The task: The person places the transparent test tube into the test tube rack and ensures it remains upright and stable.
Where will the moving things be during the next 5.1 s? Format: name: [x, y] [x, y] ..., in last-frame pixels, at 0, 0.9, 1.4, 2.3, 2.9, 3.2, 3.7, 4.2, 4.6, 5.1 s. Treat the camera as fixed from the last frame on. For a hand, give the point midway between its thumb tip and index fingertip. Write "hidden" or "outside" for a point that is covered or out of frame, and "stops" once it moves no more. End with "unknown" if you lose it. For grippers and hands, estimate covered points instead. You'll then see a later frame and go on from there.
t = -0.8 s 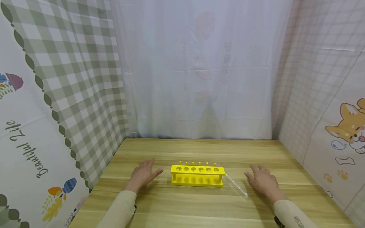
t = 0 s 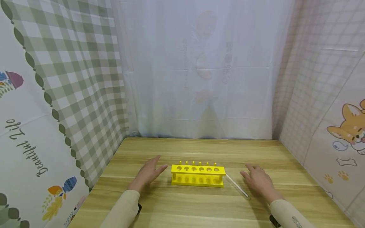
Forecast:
transparent test tube: [238, 186] [238, 186] [238, 186] [238, 186] [234, 181] [234, 177] [236, 172] [232, 162] [231, 151] [230, 143]
left hand: [166, 162] [176, 163] [179, 167] [179, 169] unknown
right hand: [249, 169] [243, 169] [240, 169] [233, 173] [233, 177] [238, 178] [244, 176] [238, 164] [237, 156] [235, 149]

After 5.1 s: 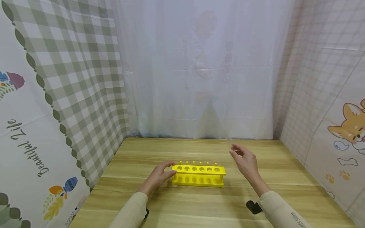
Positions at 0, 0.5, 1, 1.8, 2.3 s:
transparent test tube: [230, 142] [228, 139] [226, 139] [222, 147] [220, 154]
right hand: [236, 149] [232, 143] [229, 144] [225, 150] [223, 156]

